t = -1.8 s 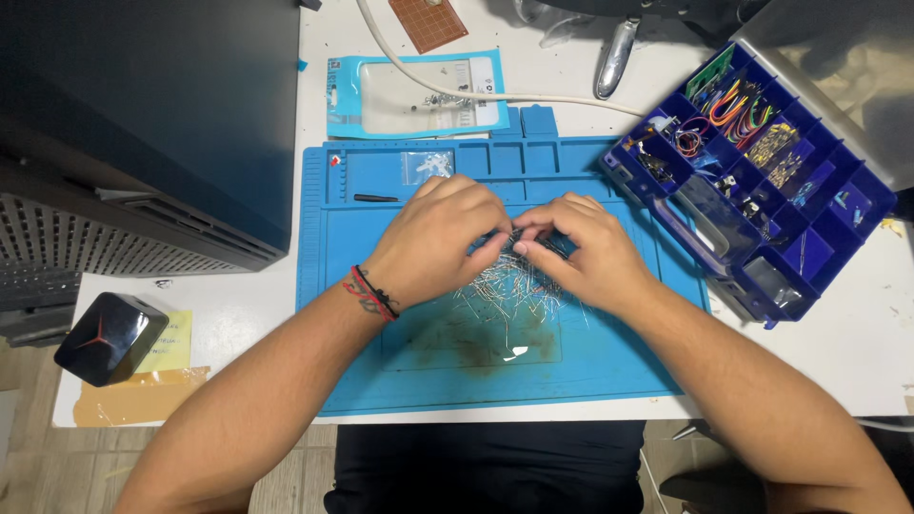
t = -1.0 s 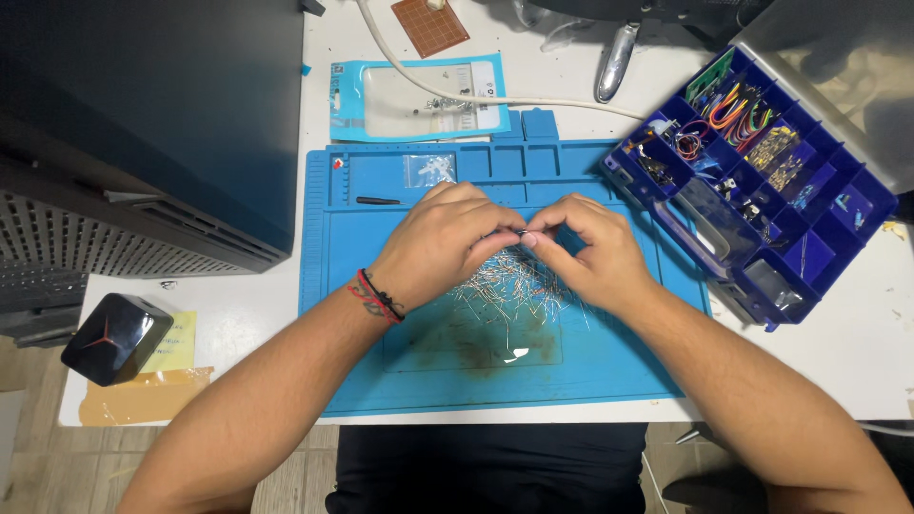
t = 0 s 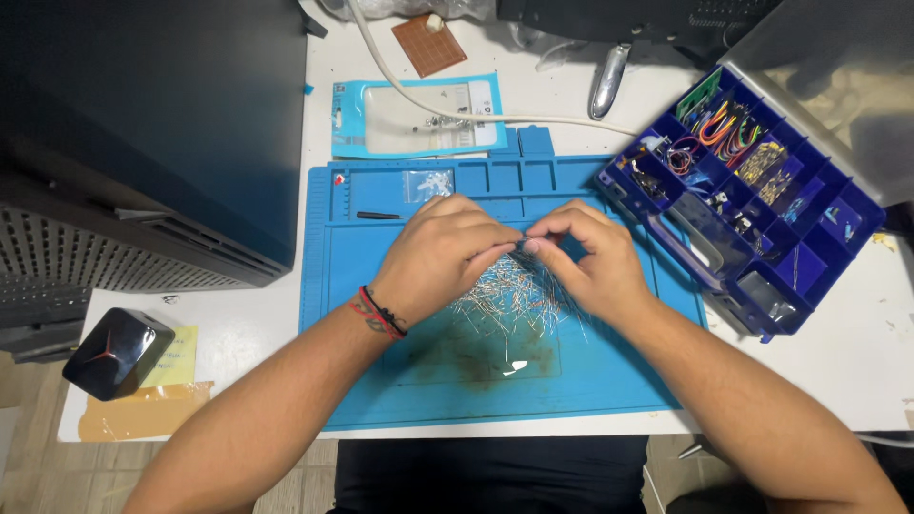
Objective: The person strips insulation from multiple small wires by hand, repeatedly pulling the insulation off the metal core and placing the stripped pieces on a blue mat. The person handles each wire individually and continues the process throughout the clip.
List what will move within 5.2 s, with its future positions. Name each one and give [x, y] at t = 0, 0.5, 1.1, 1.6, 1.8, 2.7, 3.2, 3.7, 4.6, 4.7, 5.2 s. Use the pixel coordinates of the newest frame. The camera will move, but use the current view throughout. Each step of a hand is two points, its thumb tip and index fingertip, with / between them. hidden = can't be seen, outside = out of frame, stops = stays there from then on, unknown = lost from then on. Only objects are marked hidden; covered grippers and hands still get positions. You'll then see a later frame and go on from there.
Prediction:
thin silver wire: [521, 240] [525, 242] [528, 253] [538, 257] [538, 257] [538, 265] [539, 259] [539, 257] [536, 255] stops
left hand: [510, 247]/[515, 240] [517, 256]/[513, 216] [518, 251]/[518, 254] [533, 264]/[537, 262] [531, 263]/[535, 265] [532, 267]/[535, 266] [530, 265]/[535, 262] [530, 264]/[535, 258] [529, 262]/[534, 256] [526, 260]/[531, 252] [518, 254]/[524, 252]
right hand: [528, 242]/[530, 235] [538, 239]/[534, 243] [535, 248]/[532, 245] [546, 251]/[546, 252] [546, 251]/[547, 252] [541, 259]/[541, 261] [541, 254]/[544, 254] [540, 252]/[547, 252] [538, 251]/[546, 245] [537, 254]/[545, 247] [532, 252]/[537, 241]

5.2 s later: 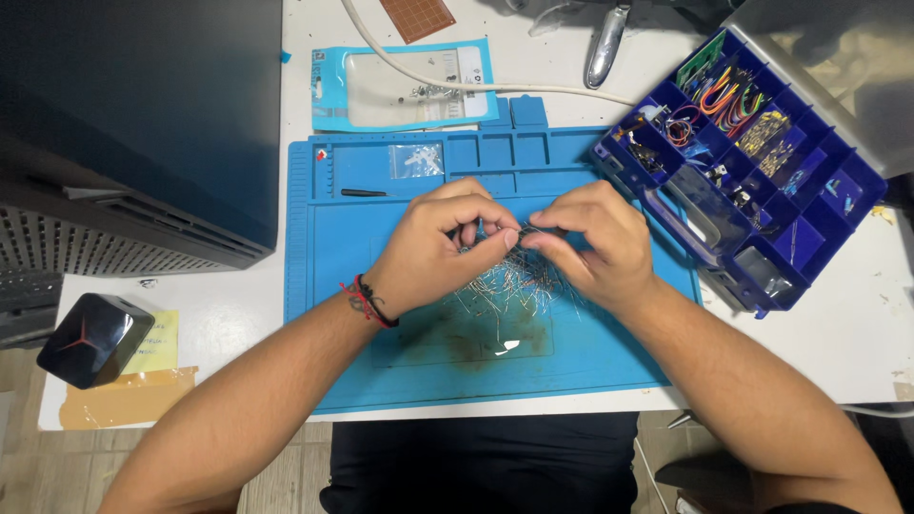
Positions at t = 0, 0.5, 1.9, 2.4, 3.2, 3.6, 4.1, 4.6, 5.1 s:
left hand: [509, 232]/[516, 229] [511, 234]/[516, 239] [508, 232]/[511, 236] [505, 230]/[512, 227] [512, 247]/[516, 245] [513, 254]/[517, 247] [509, 234]/[517, 229] stops
right hand: [524, 229]/[529, 218] [531, 226]/[527, 225] [531, 227]/[522, 229] [524, 244]/[537, 189] [524, 233]/[523, 231] [529, 233]/[529, 235] [522, 232]/[529, 230] stops

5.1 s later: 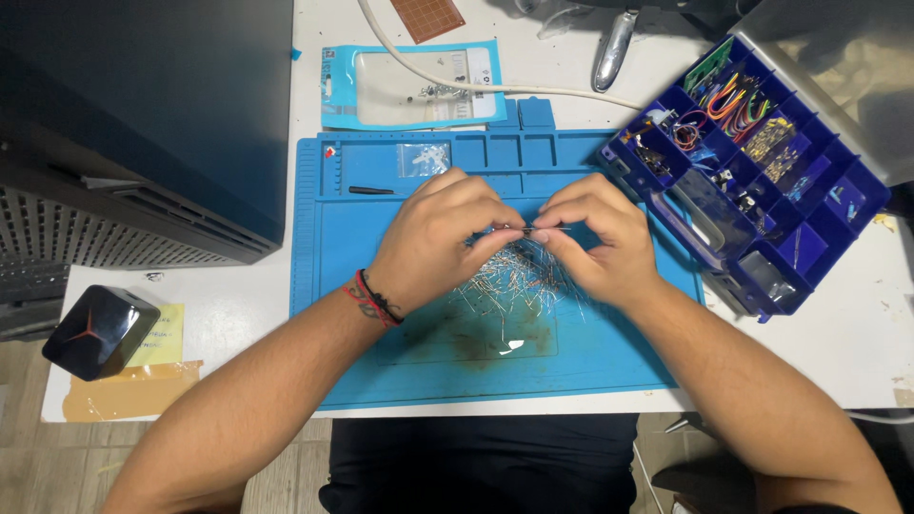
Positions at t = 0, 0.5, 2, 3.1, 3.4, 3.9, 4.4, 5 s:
thin silver wire: [526, 228] [815, 165] hidden hidden hidden hidden hidden hidden
thin silver wire: hidden hidden hidden hidden [487, 234] [497, 229] [498, 233] [505, 227]
left hand: [516, 231]/[521, 225] [517, 231]/[515, 218] [487, 207]/[487, 189] [456, 241]/[462, 234] [481, 248]/[481, 237] [491, 234]/[495, 229] [488, 236]/[490, 233] [493, 225]/[497, 222]
right hand: [535, 229]/[537, 224] [828, 159]/[833, 171] outside [485, 252]/[491, 249] [492, 234]/[489, 232] [505, 227]/[502, 221] [502, 234]/[499, 208] [509, 228]/[513, 209]

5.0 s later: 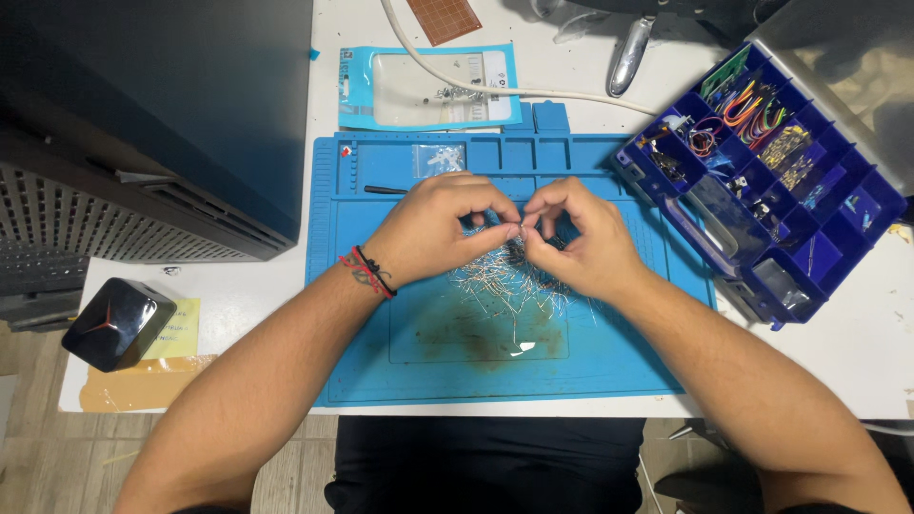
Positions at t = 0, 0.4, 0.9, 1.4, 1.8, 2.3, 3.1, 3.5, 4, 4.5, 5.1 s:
thin silver wire: [521, 227] [526, 221] [528, 216] [526, 212] [530, 220] [533, 221] [538, 222] [541, 227] [541, 225] [540, 225] [529, 223]
left hand: [509, 225]/[514, 222] [519, 225]/[526, 212] [519, 214]/[529, 210] [515, 214]/[532, 196] [522, 225]/[531, 215] [524, 219]/[527, 218] [527, 223]/[536, 221] [527, 227]/[539, 227] [527, 225]/[539, 223] [529, 230]/[541, 225] [528, 228]/[535, 217]
right hand: [524, 229]/[529, 210] [527, 218]/[535, 216] [530, 214]/[532, 213] [527, 214]/[531, 213] [534, 215]/[536, 217] [533, 219]/[540, 217] [539, 219]/[545, 215] [540, 223]/[546, 221] [542, 221]/[548, 221] [531, 227]/[547, 219] [538, 217]/[545, 220]

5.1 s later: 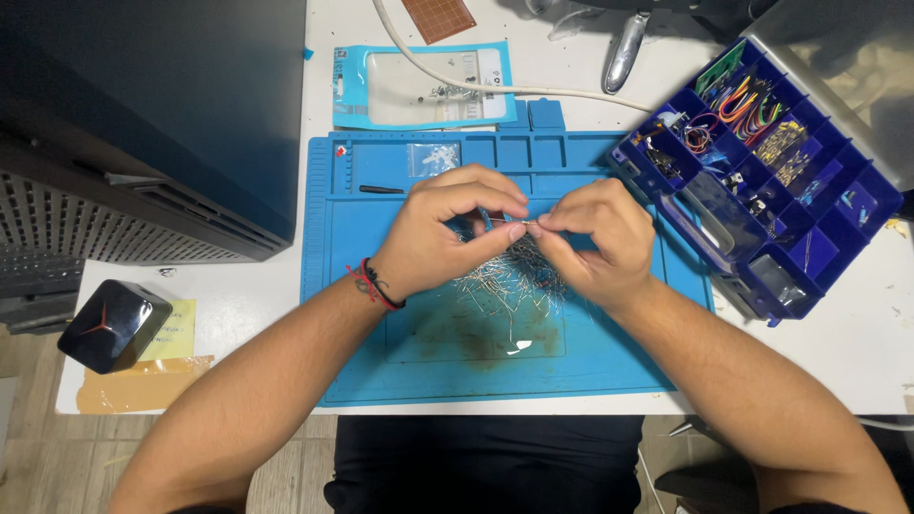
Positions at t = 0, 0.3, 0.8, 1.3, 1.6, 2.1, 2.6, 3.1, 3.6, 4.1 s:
thin silver wire: [523, 221] [525, 215] [525, 220] [524, 230] [526, 229] [529, 220] [528, 217] [528, 209] [528, 211] [537, 204]
left hand: [522, 226]/[529, 215] [511, 215]/[521, 213] [516, 219]/[521, 223] [516, 228]/[518, 233] [517, 226]/[522, 232] [518, 216]/[522, 217] [518, 216]/[526, 215] [517, 212]/[523, 210] stops
right hand: [532, 215]/[539, 218] [534, 202]/[537, 211] [527, 216]/[529, 215] [528, 228]/[527, 230] [527, 229]/[530, 227] [530, 219]/[534, 216] [534, 214]/[532, 210] [539, 207]/[534, 202] [535, 208]/[530, 206] [547, 207]/[543, 188]

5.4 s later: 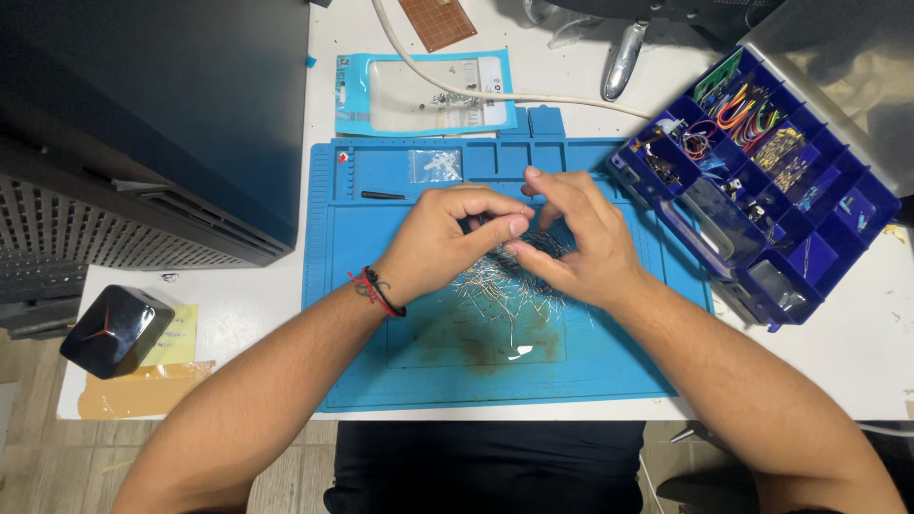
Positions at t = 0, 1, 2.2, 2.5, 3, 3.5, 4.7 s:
left hand: [521, 225]/[532, 215] [502, 189]/[515, 200] [506, 193]/[510, 203] [498, 187]/[506, 185] [471, 223]/[450, 231] [470, 240]/[445, 247] [504, 232]/[502, 228]
right hand: [509, 239]/[527, 172] [706, 147]/[819, 53] [825, 185]/[783, 170] [826, 188]/[789, 174] [542, 228]/[538, 219] [509, 250]/[509, 230] [514, 232]/[512, 213]

